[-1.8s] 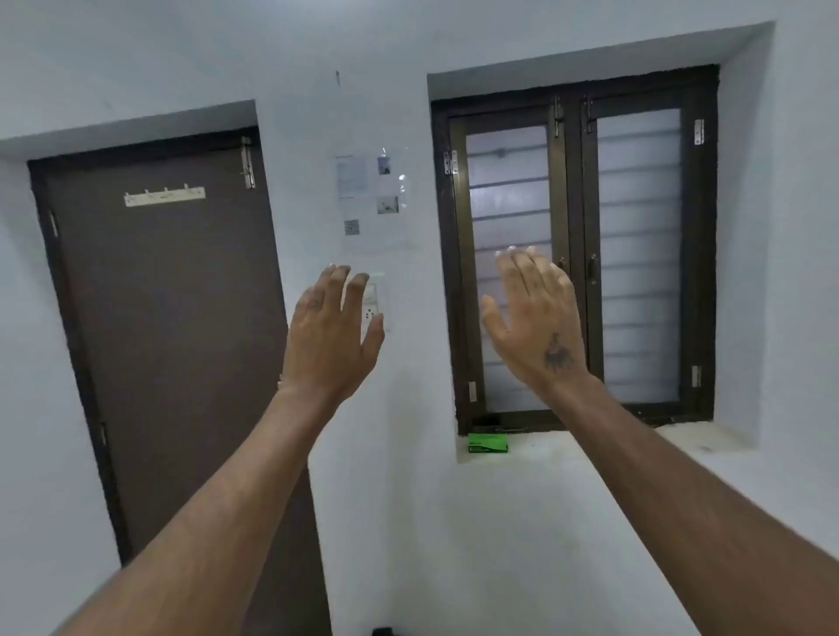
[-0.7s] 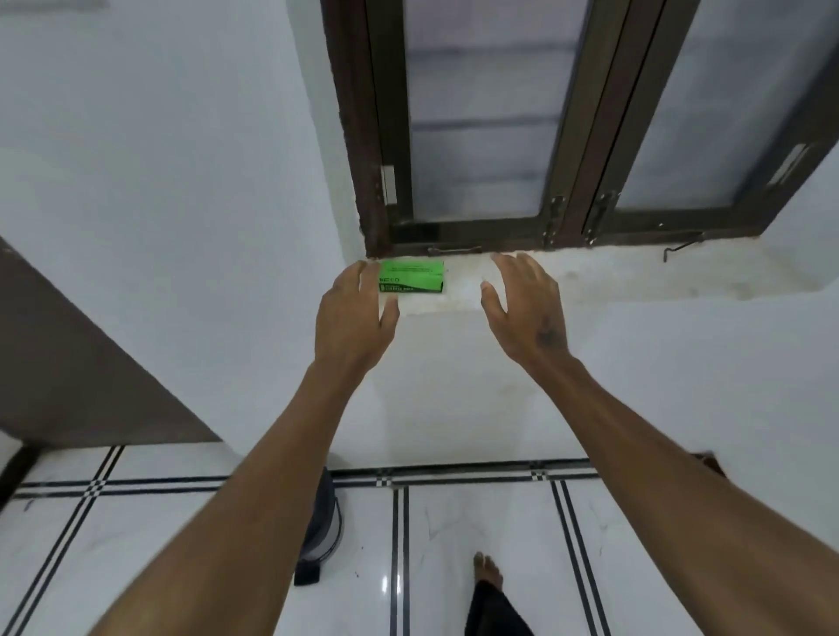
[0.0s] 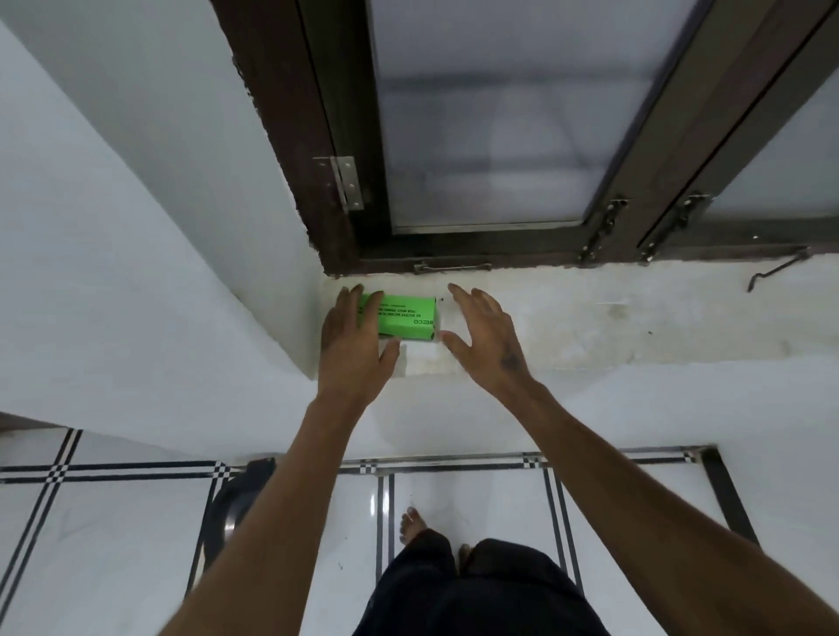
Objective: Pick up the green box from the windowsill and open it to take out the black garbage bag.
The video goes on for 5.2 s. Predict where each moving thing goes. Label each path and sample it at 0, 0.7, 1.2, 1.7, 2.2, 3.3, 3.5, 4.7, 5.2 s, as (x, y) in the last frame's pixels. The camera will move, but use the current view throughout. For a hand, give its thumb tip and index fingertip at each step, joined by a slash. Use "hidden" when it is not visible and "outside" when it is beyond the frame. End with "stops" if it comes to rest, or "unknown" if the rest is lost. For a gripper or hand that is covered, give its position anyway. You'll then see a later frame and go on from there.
green cardboard box: (400, 317) (411, 327) (425, 326) (460, 307) (471, 300) (474, 312) (470, 312) (471, 298) (465, 275)
left hand: (393, 340)/(374, 295) (404, 349)/(389, 304) (421, 350)/(406, 308) (451, 333)/(441, 289) (451, 327)/(452, 282) (456, 337)/(456, 292) (450, 337)/(451, 292) (443, 326)/(453, 277) (441, 306)/(445, 257)
right hand: (446, 331)/(454, 287) (448, 335)/(438, 298) (484, 312)/(495, 300) (500, 303)/(513, 296) (503, 308)/(524, 297) (505, 321)/(527, 307) (499, 322)/(522, 306) (502, 309)/(523, 290) (498, 283)/(517, 258)

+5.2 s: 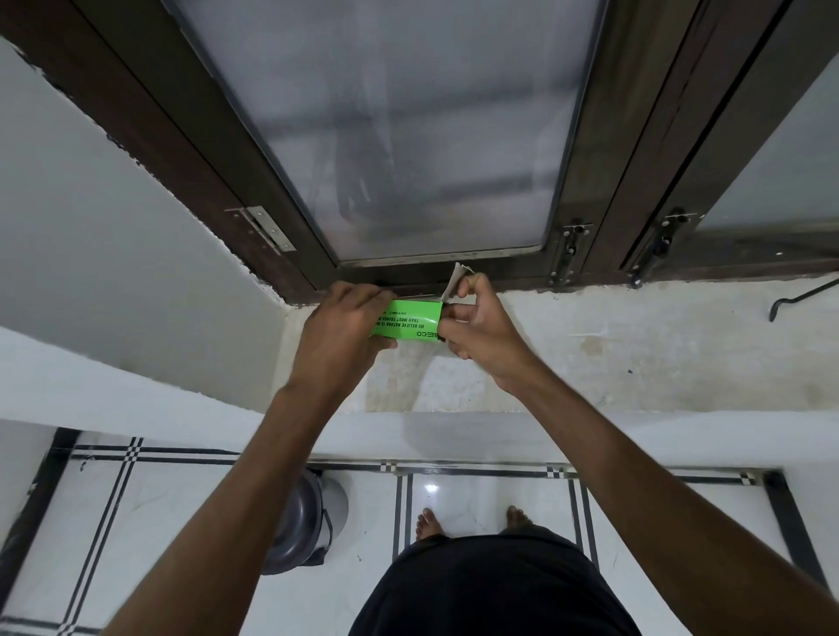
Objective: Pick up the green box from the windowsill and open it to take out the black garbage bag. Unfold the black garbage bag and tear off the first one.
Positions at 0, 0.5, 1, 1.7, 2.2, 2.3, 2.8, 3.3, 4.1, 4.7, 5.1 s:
green cardboard box: (404, 319) (400, 327) (383, 348) (360, 360) stops
roll of black garbage bags: hidden (449, 329) (472, 354) (516, 343) (529, 349) (532, 351) (560, 369) (553, 370) (560, 364) (589, 361) (546, 346)
single black garbage bag: hidden hidden hidden hidden (629, 333) (649, 332) (724, 364) (766, 360) (713, 346) (790, 358) (795, 350)
left hand: (383, 350)/(384, 298) (385, 356)/(386, 304) (374, 374)/(370, 327) (473, 323)/(514, 338) (557, 319)/(557, 333) (561, 324)/(557, 334) (597, 340)/(579, 344) (577, 338)/(576, 343) (585, 316)/(577, 325) (619, 314)/(609, 314) (559, 295)/(550, 304)
right hand: (438, 327)/(458, 300) (466, 335)/(484, 309) (512, 352)/(509, 328) (514, 351)/(538, 344) (697, 318)/(686, 325) (744, 316)/(734, 321) outside (620, 347)/(637, 347) (663, 311)/(659, 274) (637, 324)/(636, 328) (628, 305)/(641, 319)

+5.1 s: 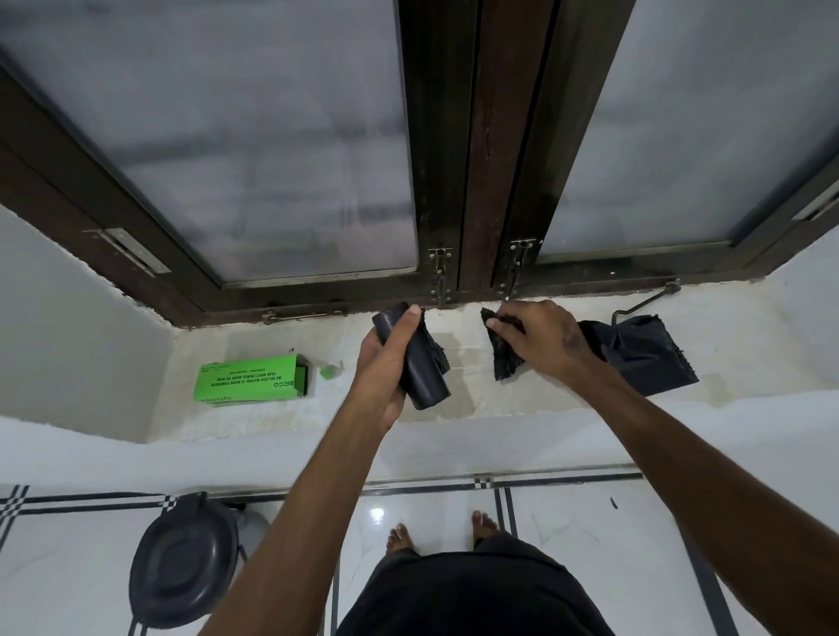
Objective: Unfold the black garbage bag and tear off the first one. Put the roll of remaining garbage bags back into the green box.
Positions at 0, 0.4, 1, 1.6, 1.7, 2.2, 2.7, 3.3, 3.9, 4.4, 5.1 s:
roll of black garbage bags: (414, 358) (419, 347) (405, 357) (421, 350) (429, 347) (431, 353) (439, 350) (430, 362) (426, 368) (383, 348) (364, 345)
single black garbage bag: (616, 353) (611, 352) (611, 354) (606, 355) (606, 355) (605, 355) (606, 355) (607, 358) (606, 359) (633, 358) (565, 353)
left hand: (421, 310)/(419, 319) (420, 302)/(420, 315) (408, 309)/(407, 325) (421, 299)/(414, 318) (434, 296)/(427, 313) (439, 301)/(425, 314) (452, 293)/(432, 306) (437, 311)/(422, 325) (434, 319)/(420, 334) (382, 299)/(375, 318) (356, 304)/(351, 309)
right hand: (492, 319)/(505, 331) (460, 379)/(463, 346) (498, 331)/(476, 328) (477, 339)/(498, 342) (485, 361)/(483, 357) (487, 370)/(477, 361) (490, 364)/(480, 354) (485, 365)/(481, 362) (484, 369)/(480, 365) (513, 320)/(532, 335) (358, 374)/(362, 337)

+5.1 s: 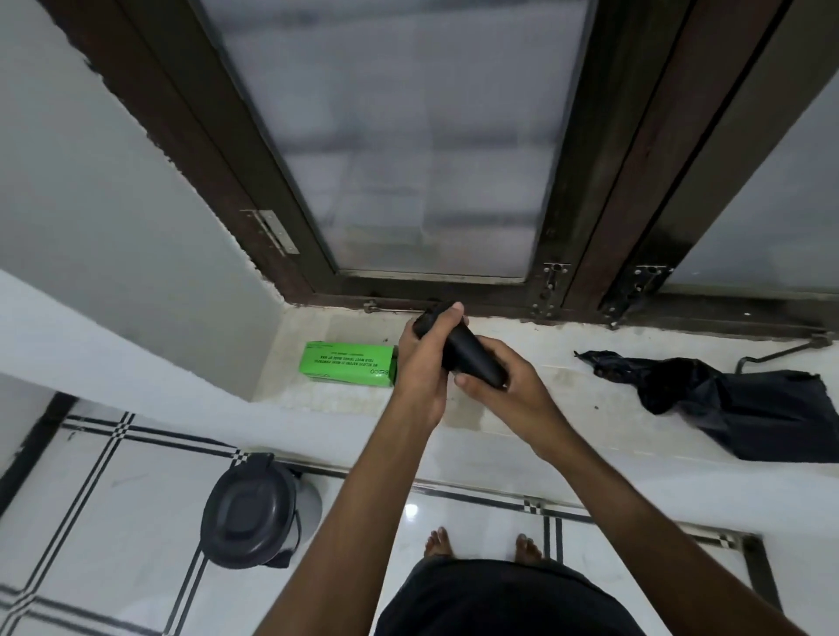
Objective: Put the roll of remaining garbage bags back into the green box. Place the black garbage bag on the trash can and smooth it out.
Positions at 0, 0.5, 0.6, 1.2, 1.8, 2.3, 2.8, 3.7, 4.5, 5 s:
green cardboard box: (347, 363) (347, 363) (347, 363) (362, 363) (395, 367) (380, 359) (385, 359) (346, 367) (336, 366) (336, 366)
roll of black garbage bags: (463, 349) (413, 372) (417, 372) (437, 366) (434, 362) (412, 353) hidden hidden hidden hidden
single black garbage bag: (728, 404) (728, 404) (728, 404) (728, 404) (728, 404) (728, 404) (728, 404) (728, 404) (749, 402) (773, 421)
left hand: (462, 307)/(452, 311) (386, 345)/(386, 328) (376, 351)/(381, 332) (358, 391)/(361, 346) (394, 391)/(397, 341) (388, 385)/(381, 338) (390, 387)/(384, 337) (368, 395)/(358, 335) (727, 437)/(744, 421) (757, 512)/(766, 503)
right hand: (455, 377)/(461, 341) (425, 379)/(417, 358) (421, 388)/(420, 361) (433, 388)/(443, 365) (426, 380)/(428, 349) (413, 375)/(399, 355) (424, 362)/(421, 357) (477, 370)/(462, 366) (813, 425)/(817, 422) outside

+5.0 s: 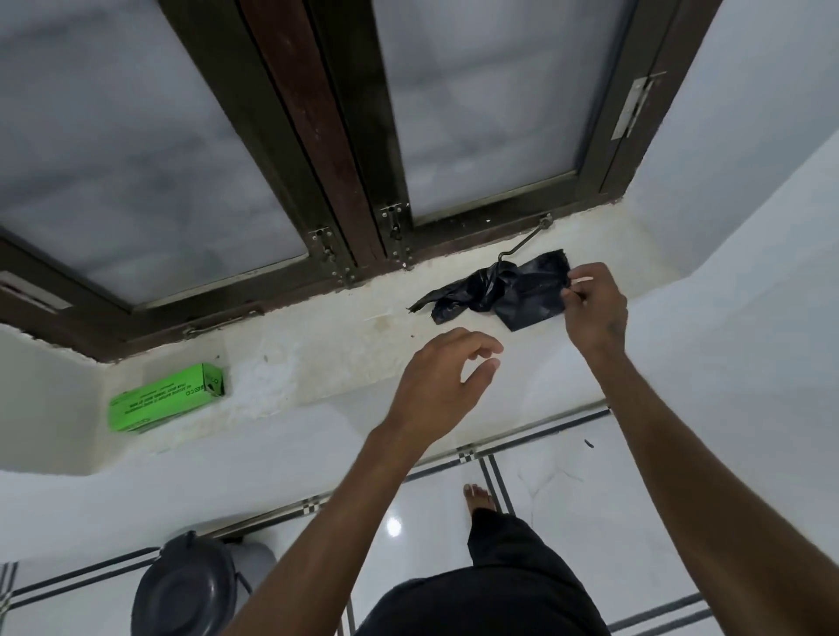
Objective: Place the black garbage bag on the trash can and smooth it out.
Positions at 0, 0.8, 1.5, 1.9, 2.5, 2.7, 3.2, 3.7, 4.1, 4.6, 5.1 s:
single black garbage bag: (501, 291) outside outside outside outside outside outside outside outside outside outside
left hand: (493, 359)/(501, 350) outside outside outside outside outside outside outside outside outside outside
right hand: (572, 295)/(572, 279) outside outside outside outside outside outside outside outside outside outside

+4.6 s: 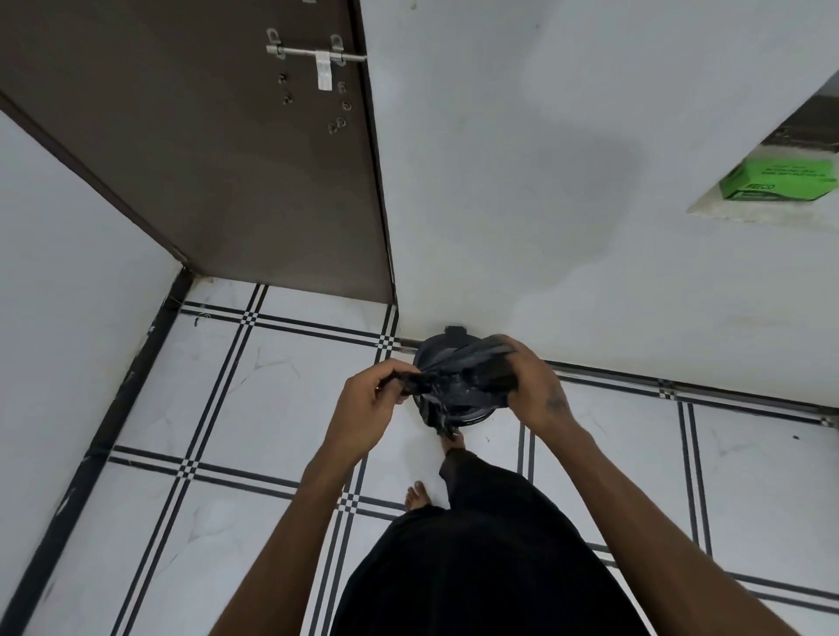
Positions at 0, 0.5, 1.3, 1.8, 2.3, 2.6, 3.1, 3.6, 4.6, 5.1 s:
single black garbage bag: (459, 380) (444, 329) (463, 360) (469, 365) (475, 352) (466, 350) (484, 366) (475, 360) (470, 397) (457, 396)
left hand: (395, 381)/(417, 374) (343, 331)/(359, 323) (401, 351)/(403, 359) (425, 299)/(417, 327) (388, 330)/(406, 321) (394, 322)/(410, 311) (425, 364)/(418, 364) (368, 343)/(365, 331) (404, 385)/(406, 394) (396, 390)/(394, 382)
right hand: (514, 389)/(481, 350) (521, 335)/(527, 358) (528, 370)/(510, 344) (556, 387)/(550, 385) (567, 393)/(568, 382) (548, 389)/(549, 379) (576, 352)/(579, 360) (590, 381)/(585, 372) (538, 395)/(529, 391) (516, 396)/(512, 389)

